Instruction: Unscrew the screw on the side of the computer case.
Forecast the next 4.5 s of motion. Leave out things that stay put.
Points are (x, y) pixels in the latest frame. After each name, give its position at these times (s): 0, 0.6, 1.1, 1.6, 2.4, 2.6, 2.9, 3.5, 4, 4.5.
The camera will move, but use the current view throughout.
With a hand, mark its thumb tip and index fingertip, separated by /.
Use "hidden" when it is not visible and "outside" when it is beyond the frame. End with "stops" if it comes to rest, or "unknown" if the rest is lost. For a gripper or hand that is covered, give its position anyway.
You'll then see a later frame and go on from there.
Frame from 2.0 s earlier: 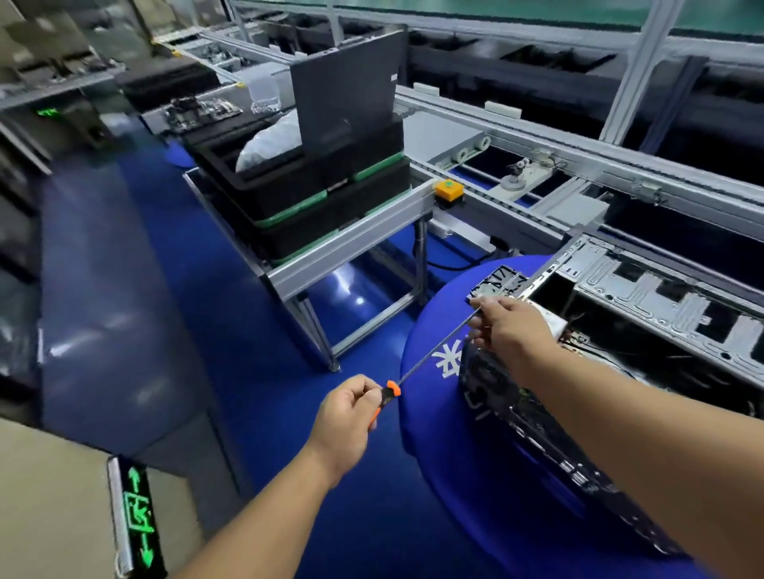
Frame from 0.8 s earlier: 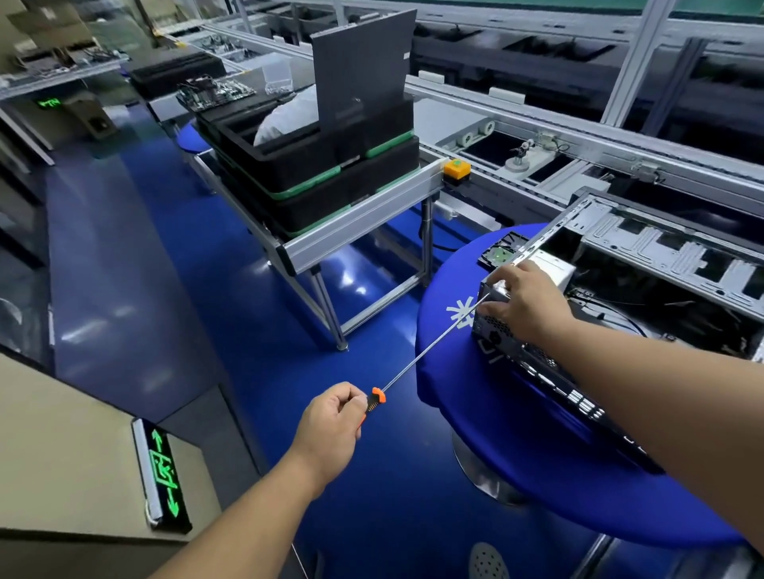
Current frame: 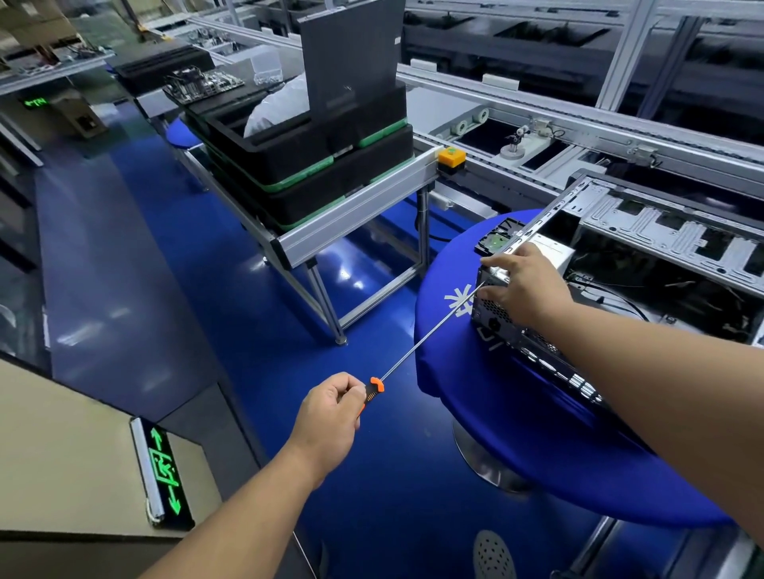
long screwdriver with orange and black handle: (402, 359) (402, 359) (403, 360) (403, 358) (403, 350) (400, 348) (402, 352) (399, 343) (397, 348) (400, 350)
left hand: (357, 387)/(368, 404) (356, 386)/(370, 402) (355, 389)/(368, 405) (362, 384)/(368, 398) (372, 384)/(362, 393) (373, 379)/(362, 390) (376, 381)/(367, 398) (355, 372)/(355, 371) (335, 384)/(335, 387) (324, 375)/(346, 392)

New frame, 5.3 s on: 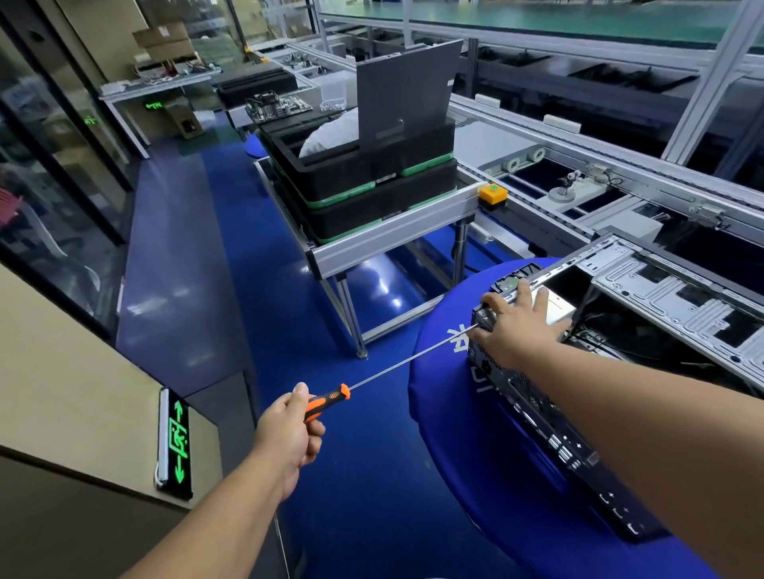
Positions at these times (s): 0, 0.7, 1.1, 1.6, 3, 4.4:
left hand: (298, 385)/(316, 402) (306, 401)/(315, 402) (306, 399)/(324, 411) (305, 399)/(315, 408) (304, 408)/(310, 408) (310, 414)/(311, 415)
right hand: (466, 329)/(482, 301) (467, 330)/(483, 303) (467, 331)/(484, 303) (468, 332)/(484, 303) (465, 337)/(481, 309) (466, 347)/(482, 308)

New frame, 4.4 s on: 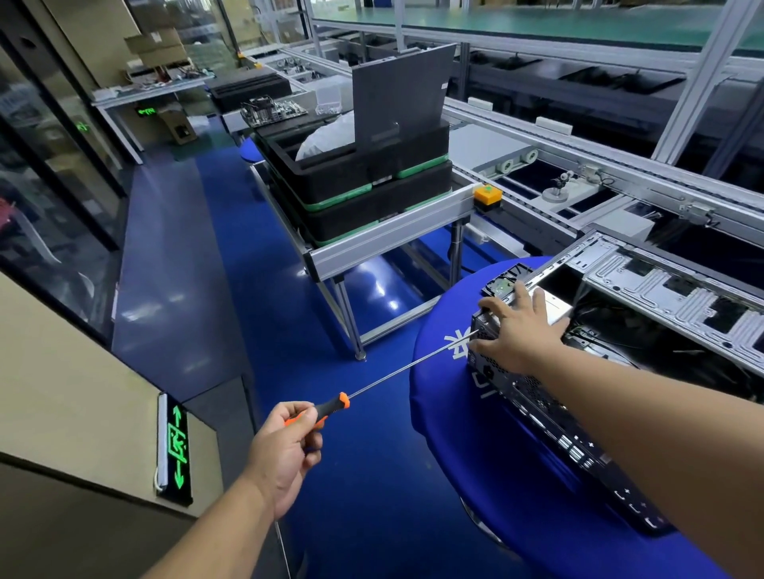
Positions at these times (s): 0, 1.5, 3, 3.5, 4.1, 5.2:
left hand: (313, 412)/(315, 413) (311, 404)/(320, 417) (315, 429)/(321, 414) (304, 400)/(330, 428) (327, 424)/(328, 408) (325, 417)/(317, 394)
right hand: (466, 344)/(481, 305) (471, 334)/(459, 329) (467, 330)/(456, 329) (466, 328)/(455, 334) (467, 329)/(454, 334) (468, 329)/(457, 326)

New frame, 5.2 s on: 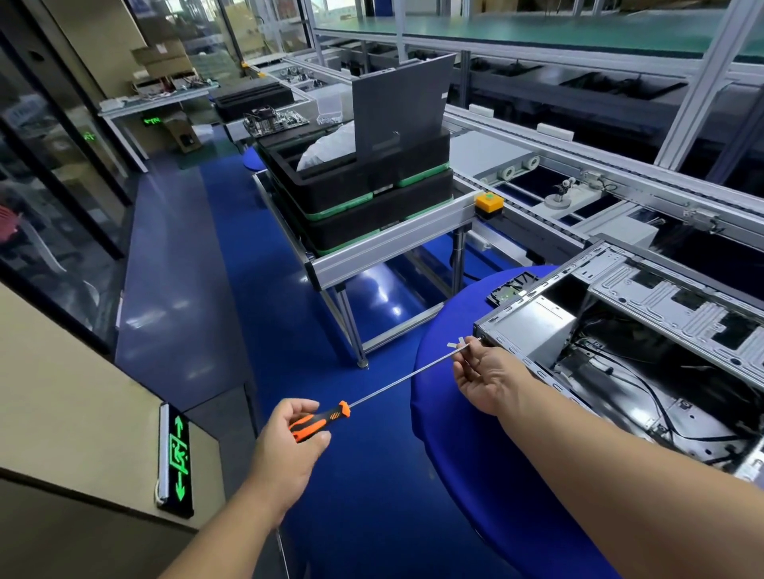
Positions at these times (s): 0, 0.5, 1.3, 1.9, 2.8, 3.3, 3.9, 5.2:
left hand: (324, 434)/(316, 410) (322, 437)/(330, 428) (327, 424)/(326, 430) (318, 433)/(330, 426) (325, 440)/(318, 424) (325, 440)/(322, 421) (312, 415)/(330, 427) (297, 428)/(310, 445)
right hand: (469, 342)/(458, 340) (469, 341)/(459, 342) (468, 340)/(458, 337) (470, 338)/(460, 340) (468, 337)/(459, 342) (470, 337)/(460, 342) (468, 338)/(460, 341) (480, 365)/(474, 367)

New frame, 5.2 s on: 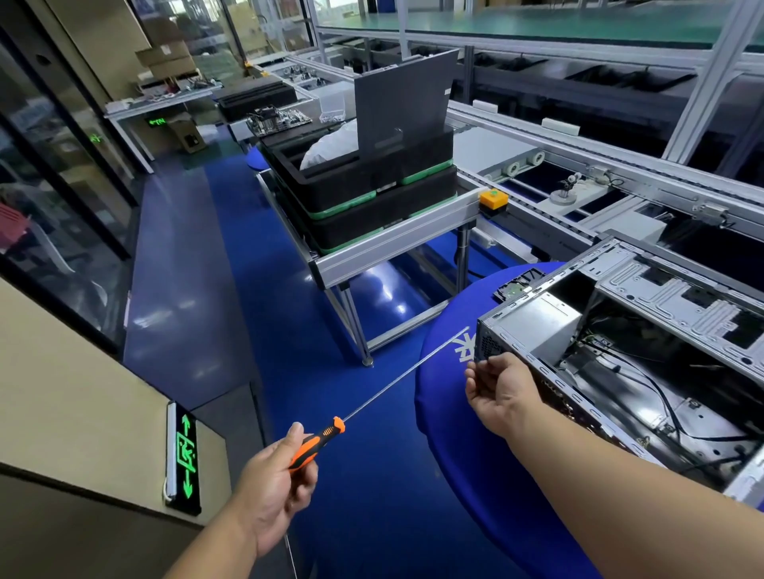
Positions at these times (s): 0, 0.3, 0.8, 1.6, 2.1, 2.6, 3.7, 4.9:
long screwdriver with orange and black handle: (374, 398) (389, 409) (397, 430) (403, 426) stops
left hand: (301, 427)/(314, 444) (318, 434)/(331, 451) (324, 445)/(342, 460) (335, 443)/(352, 455) (351, 465)/(358, 450) (353, 456)/(362, 452) (345, 474)/(341, 445) (323, 438)/(336, 459)
right hand: (485, 363)/(478, 365) (496, 377)/(477, 365) (488, 363)/(472, 362) (501, 357)/(473, 357) (501, 356)/(475, 357) (494, 361)/(477, 360) stops

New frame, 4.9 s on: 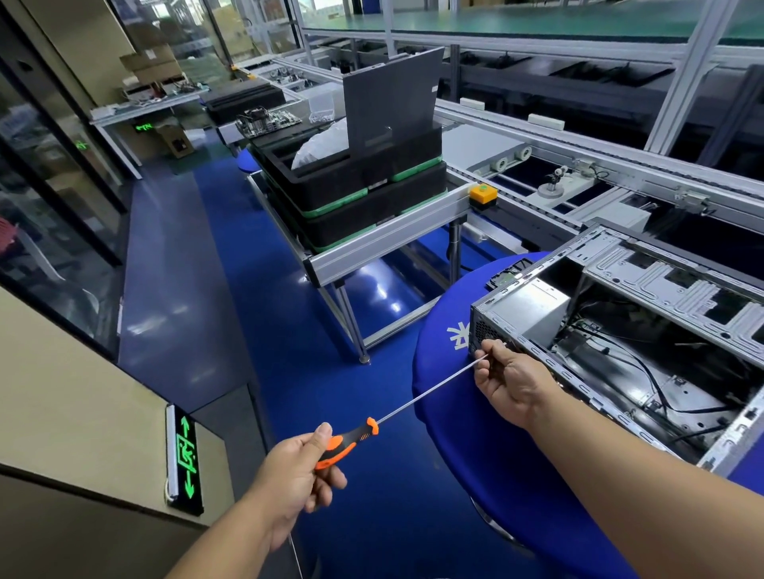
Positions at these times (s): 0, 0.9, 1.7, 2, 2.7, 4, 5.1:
left hand: (324, 425)/(338, 445) (340, 456)/(340, 428) (322, 423)/(345, 441) (345, 448)/(347, 438) (337, 443)/(333, 455) (334, 456)/(331, 444) (348, 460)/(347, 447)

